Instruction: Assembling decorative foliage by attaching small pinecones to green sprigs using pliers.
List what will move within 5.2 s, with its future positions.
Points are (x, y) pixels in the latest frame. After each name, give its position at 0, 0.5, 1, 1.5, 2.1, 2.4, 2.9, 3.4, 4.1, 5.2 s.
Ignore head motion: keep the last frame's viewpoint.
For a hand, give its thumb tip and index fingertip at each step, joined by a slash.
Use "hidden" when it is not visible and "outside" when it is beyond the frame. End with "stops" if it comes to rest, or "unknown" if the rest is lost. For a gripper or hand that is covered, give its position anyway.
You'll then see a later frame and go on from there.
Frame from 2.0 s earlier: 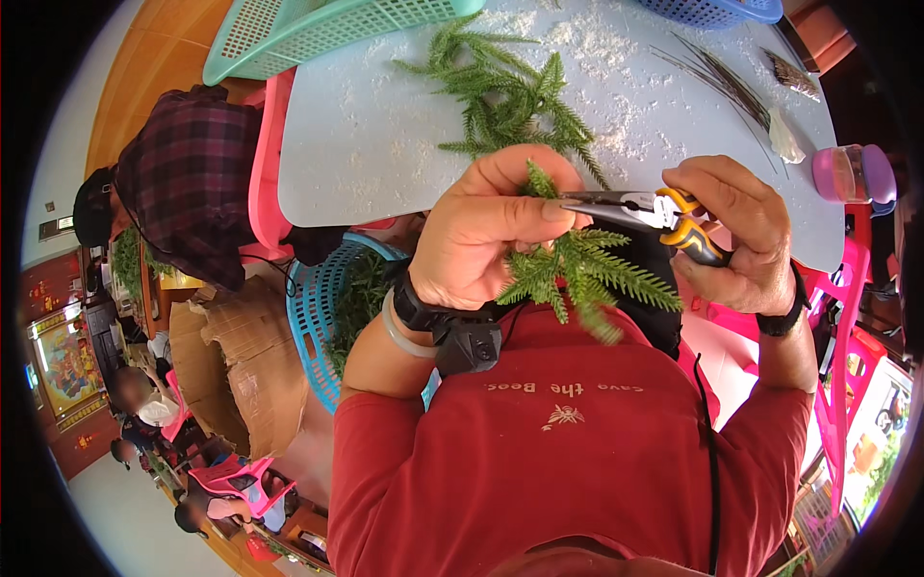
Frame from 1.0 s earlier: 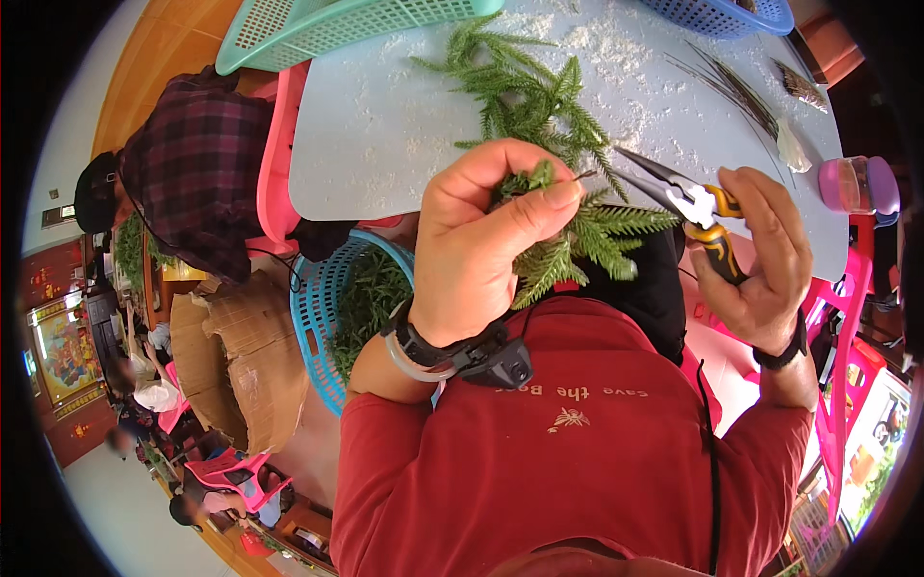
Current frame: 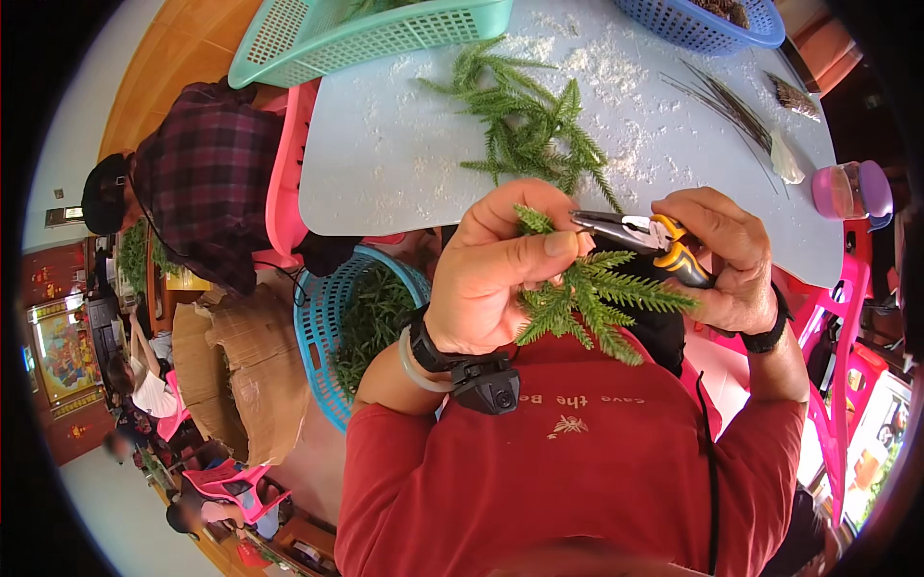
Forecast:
yellow and black needle-nose pliers: (653, 237) (651, 240) (640, 236) (686, 222) (665, 208) (655, 202) (626, 215) (628, 227) (613, 231) (630, 216)
green sprig bundle with pinecone: (575, 281) (571, 272) (539, 233) (551, 244) (552, 238) (549, 230) (524, 233) (519, 239) (510, 234) (503, 177)
left hand: (566, 244)/(566, 218) (557, 241)/(559, 206) (555, 212)/(548, 201) (563, 226)/(552, 202) (561, 221)/(548, 204) (560, 213)/(540, 187) (538, 213)/(522, 177) (549, 227)/(527, 191) (535, 220)/(510, 188) (491, 163)/(479, 139)
right hand: (674, 287)/(661, 211) (672, 284)/(659, 210) (662, 298)/(645, 232) (738, 236)/(729, 194) (728, 223)/(717, 184) (719, 230)/(699, 176) (667, 279)/(651, 199) (677, 292)/(659, 200) (649, 282)/(643, 210) (646, 268)/(643, 203)

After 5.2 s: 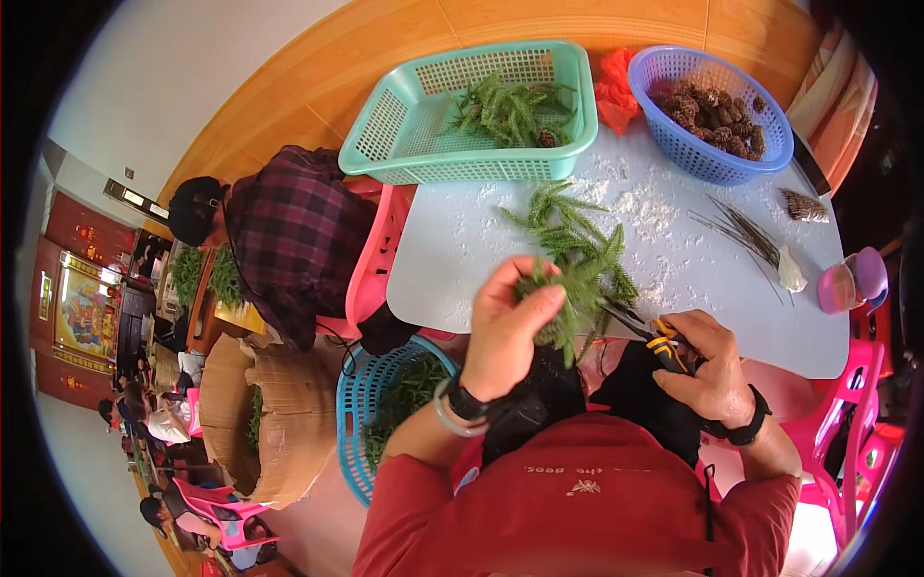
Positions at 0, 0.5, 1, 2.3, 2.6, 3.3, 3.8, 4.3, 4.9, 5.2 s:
yellow and black needle-nose pliers: (653, 335) (673, 320) (693, 279) stops
green sprig bundle with pinecone: (560, 300) (493, 111) stops
bunch of green sprigs: hidden hidden (597, 274) (639, 308) (651, 334) (649, 357) (639, 386) (639, 389) (633, 383) (633, 373)
left hand: (556, 291)/(550, 272) (475, 121)/(432, 89) (596, 267)/(618, 234) (589, 313)/(564, 290) (626, 355)/(614, 304) (645, 379)/(646, 360) (648, 396)/(651, 374) (637, 370)/(649, 355) (628, 369)/(630, 378) (622, 363)/(622, 358)
right hand: (663, 375)/(664, 324) (680, 359)/(690, 309) (708, 311)/(718, 266) (693, 355)/(709, 291) (670, 357)/(677, 325) (682, 355)/(687, 331) (663, 392)/(659, 376) (664, 400)/(662, 383) (658, 387)/(655, 371) (725, 173)/(722, 156)

